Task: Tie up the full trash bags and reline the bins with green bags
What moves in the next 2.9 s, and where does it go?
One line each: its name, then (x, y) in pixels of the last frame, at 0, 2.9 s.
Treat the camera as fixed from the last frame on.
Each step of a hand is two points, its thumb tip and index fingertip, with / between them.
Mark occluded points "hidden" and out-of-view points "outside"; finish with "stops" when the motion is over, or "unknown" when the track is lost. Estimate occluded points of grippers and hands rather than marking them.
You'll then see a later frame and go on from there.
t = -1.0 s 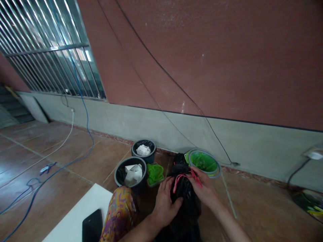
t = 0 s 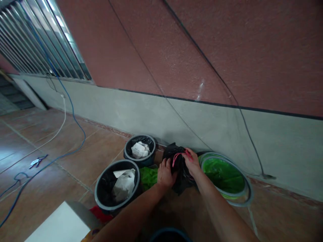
left hand: (176, 173)/(171, 159) (154, 203)/(154, 201)
right hand: (182, 153)/(180, 150) (162, 175)/(161, 176)

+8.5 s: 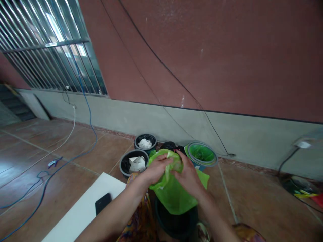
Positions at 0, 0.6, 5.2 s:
green plastic bin liner: (175, 186) (185, 182) hidden
right hand: (171, 170)/(174, 154) (197, 149)/(198, 150) unknown

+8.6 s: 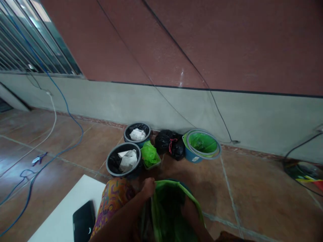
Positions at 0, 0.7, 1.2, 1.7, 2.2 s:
green plastic bin liner: (173, 212) (175, 207) (174, 196) (171, 180) (172, 177)
blue plastic bin: (177, 216) (180, 206) (178, 189) (173, 170) (172, 166)
left hand: (155, 184)/(155, 186) (168, 184)/(167, 175) (164, 171)/(165, 171) (165, 154)/(167, 153) (168, 150)/(169, 151)
right hand: (184, 206)/(183, 196) (185, 190)/(185, 182) (184, 175)/(181, 173) (183, 159)/(181, 159) (183, 156)/(183, 158)

